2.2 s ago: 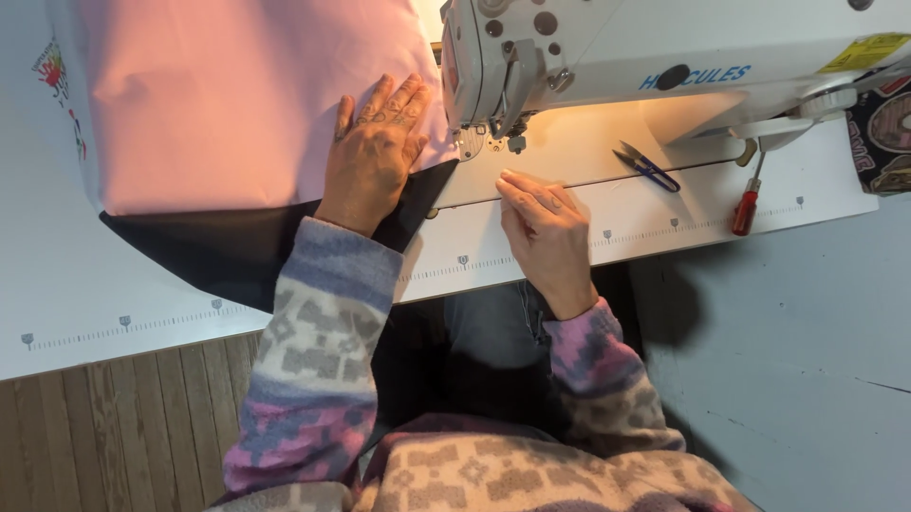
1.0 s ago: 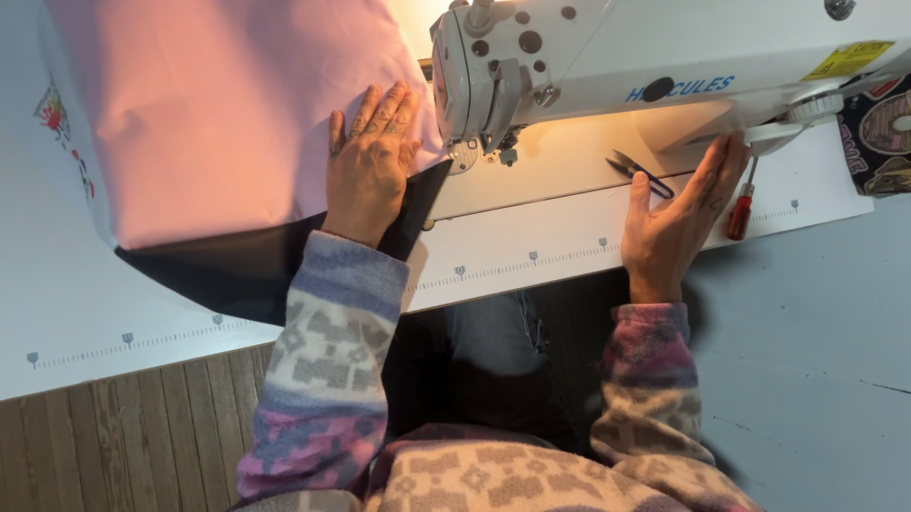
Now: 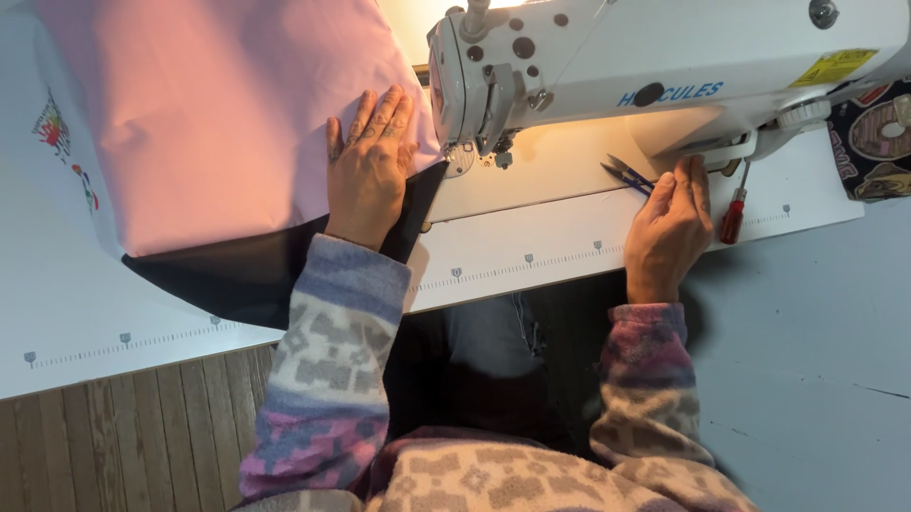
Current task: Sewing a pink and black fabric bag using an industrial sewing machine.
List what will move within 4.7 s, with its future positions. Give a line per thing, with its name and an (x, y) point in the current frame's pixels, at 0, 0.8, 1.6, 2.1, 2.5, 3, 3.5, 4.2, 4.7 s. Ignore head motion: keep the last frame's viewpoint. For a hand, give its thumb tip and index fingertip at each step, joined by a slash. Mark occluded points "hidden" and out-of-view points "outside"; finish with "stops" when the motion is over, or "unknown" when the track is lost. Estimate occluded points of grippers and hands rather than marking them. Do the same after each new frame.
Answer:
pink and black fabric bag: (253, 149) (256, 149) (247, 131) (253, 158) (231, 238) (219, 267) (219, 252) (204, 267) (209, 270)
left hand: (409, 142)/(407, 98) (415, 150)/(408, 107) (411, 146)/(410, 108) (415, 169)/(411, 130) (421, 239)/(362, 189) (391, 252)/(374, 247) (395, 245)/(371, 234) (390, 250)/(362, 233) (393, 261)/(369, 245)
right hand: (670, 174)/(683, 157) (660, 175)/(702, 137) (652, 181)/(697, 145) (652, 181)/(702, 145) (569, 232)/(593, 202) (468, 247)/(460, 214) (677, 179)/(702, 166) (644, 199)/(662, 180) (628, 207)/(644, 183)

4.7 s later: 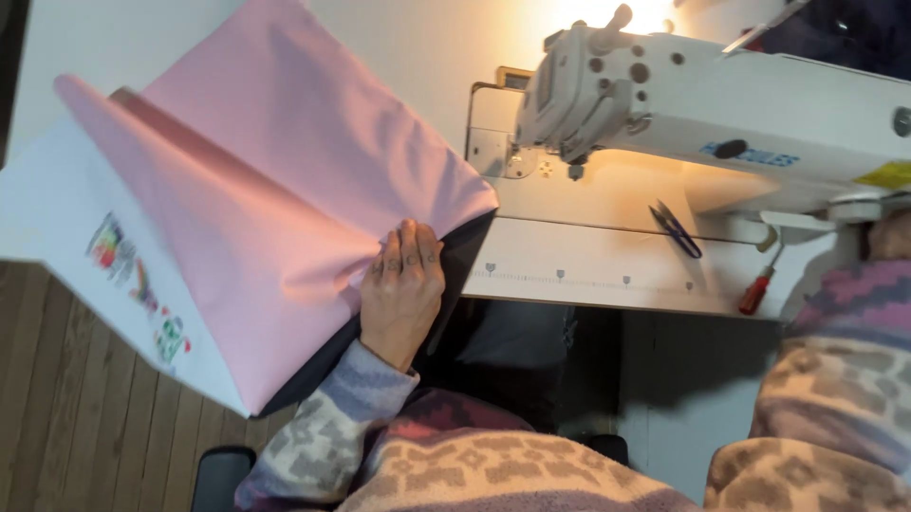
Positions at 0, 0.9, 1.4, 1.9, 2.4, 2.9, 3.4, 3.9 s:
pink and black fabric bag: (263, 213) (277, 231) (256, 286) (157, 373) (118, 349) (60, 366) (103, 351) (128, 347)
blue thread snips: (676, 230) (676, 230) (676, 230) (676, 230) (676, 230) (646, 222) (639, 234) (438, 275)
left hand: (434, 248)/(415, 227) (437, 256)/(418, 237) (410, 329)/(396, 307) (297, 409)/(283, 386) (262, 346)/(245, 330) (194, 364)/(182, 348) (227, 328)/(209, 313) (270, 305)/(269, 282)
right hand: (646, 251)/(666, 232) (599, 257)/(611, 228) (570, 252)/(577, 205) (421, 318)/(403, 262) (404, 280)/(408, 254) (614, 260)/(632, 239) (635, 245)/(643, 247) (440, 278)/(431, 258)

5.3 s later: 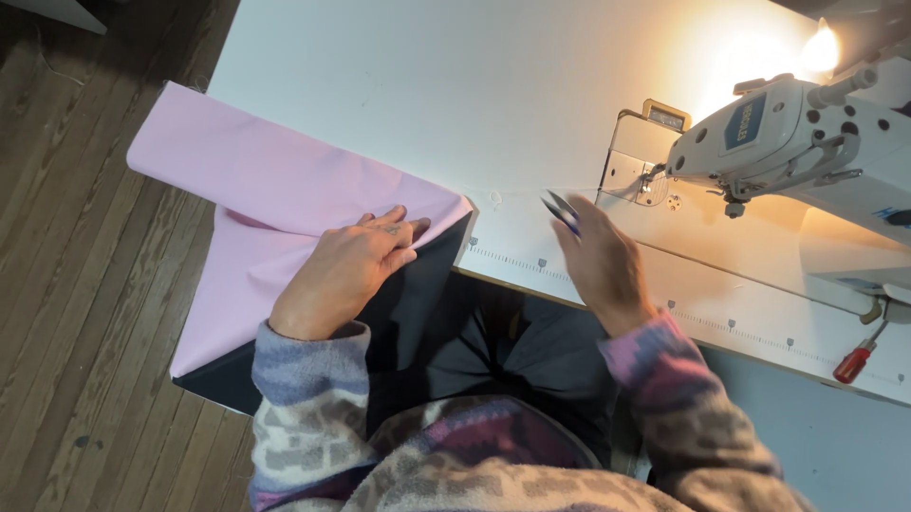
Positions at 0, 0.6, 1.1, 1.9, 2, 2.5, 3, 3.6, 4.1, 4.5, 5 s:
pink and black fabric bag: (299, 242) (398, 322) (325, 8) (379, 82) (368, 92) (276, 71) (412, 39) (507, 112) (507, 99) (484, 137) (437, 154)
blue thread snips: (564, 213) (632, 264) (643, 294) (632, 304) (592, 278) (516, 390) (590, 409) (540, 198) (533, 199) (548, 203) (483, 251)
white thread ends: hidden hidden hidden hidden hidden hidden hidden hidden (386, 224) (397, 280) (393, 274)
left hand: (412, 248)/(414, 232) (519, 386)/(517, 374) (258, 170)/(283, 169) (443, 209)/(459, 161) (461, 240)/(479, 179) (238, 184)/(250, 170) (396, 63)/(427, 58) (364, 179)/(340, 132) (377, 207)/(371, 201) (386, 289)/(390, 286) (381, 287)/(384, 290)
right hand: (559, 227)/(572, 207) (624, 267)/(630, 252) (600, 275)/(609, 273) (601, 282)/(618, 256) (560, 270)/(582, 223) (502, 396)/(512, 364) (556, 395)/(572, 381) (529, 200)/(534, 147) (520, 199)/(524, 154) (531, 199)/(526, 168) (532, 258)/(518, 272)

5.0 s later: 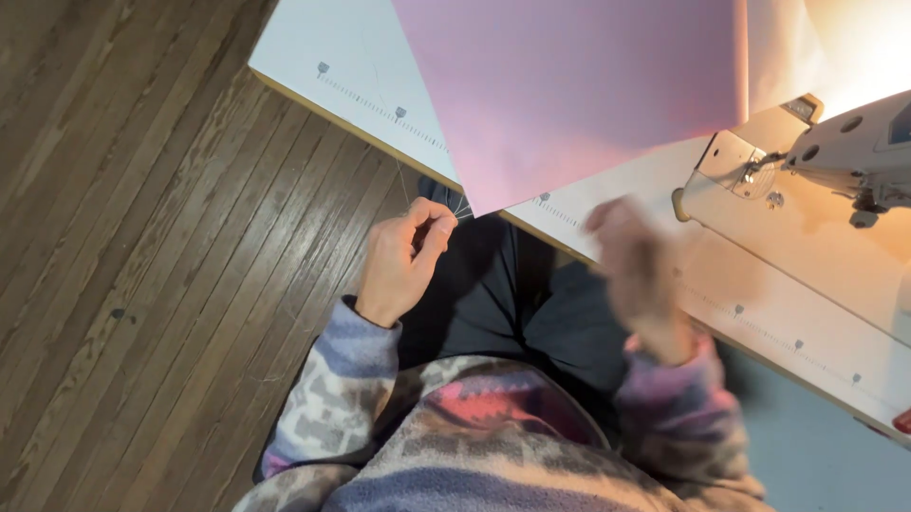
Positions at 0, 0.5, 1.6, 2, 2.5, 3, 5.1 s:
pink and black fabric bag: (584, 78) (584, 78) (584, 78) (584, 78) (584, 78) (559, 65) (681, 469)
blue thread snips: (562, 212) (478, 245) (470, 236) (461, 217) (499, 286) (834, 322) outside
white thread ends: (461, 212) (458, 217) (451, 222) (449, 236) hidden hidden hidden
left hand: (447, 223)/(448, 227) (447, 228)/(444, 228) (437, 233)/(434, 233) (438, 242)/(432, 247) (65, 302)/(47, 276) (511, 256)/(562, 193) outside
right hand: (618, 226)/(593, 240) (489, 229)/(478, 266) (483, 219)/(470, 255) (478, 215)/(466, 249) (505, 273)/(501, 302) (791, 315)/(789, 314) unknown

